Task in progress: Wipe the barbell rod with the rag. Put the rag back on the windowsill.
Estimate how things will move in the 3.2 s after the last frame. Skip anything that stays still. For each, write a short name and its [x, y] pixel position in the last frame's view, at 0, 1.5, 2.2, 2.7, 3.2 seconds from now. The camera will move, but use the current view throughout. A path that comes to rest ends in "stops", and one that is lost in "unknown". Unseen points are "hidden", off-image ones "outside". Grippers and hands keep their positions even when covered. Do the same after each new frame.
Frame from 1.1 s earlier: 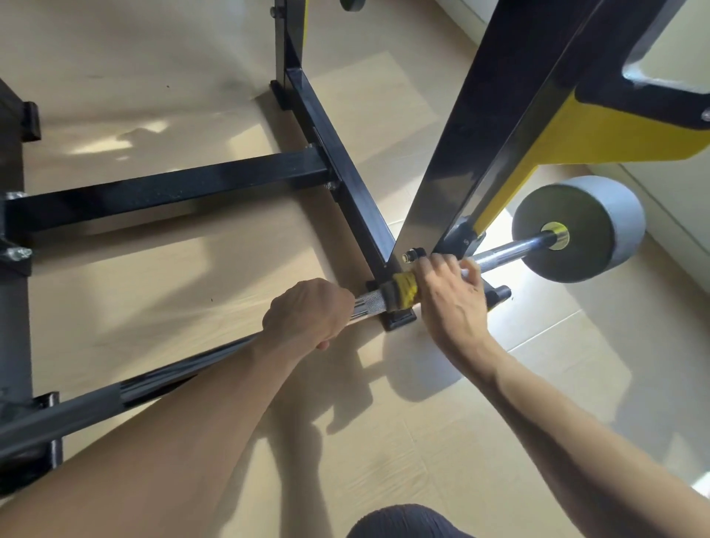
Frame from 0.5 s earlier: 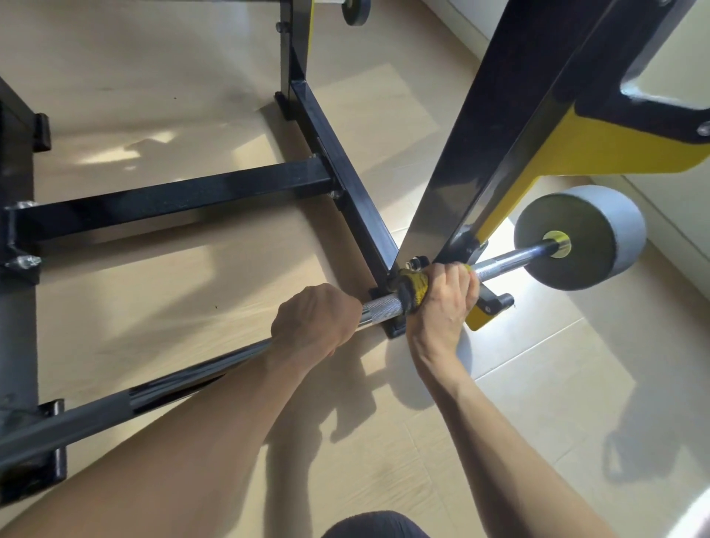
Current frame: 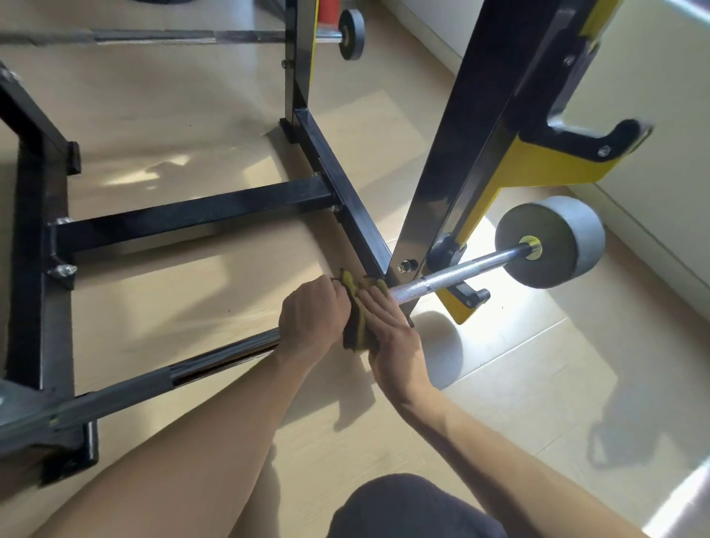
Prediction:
yellow and gray rag: [357, 311] hidden hidden hidden outside

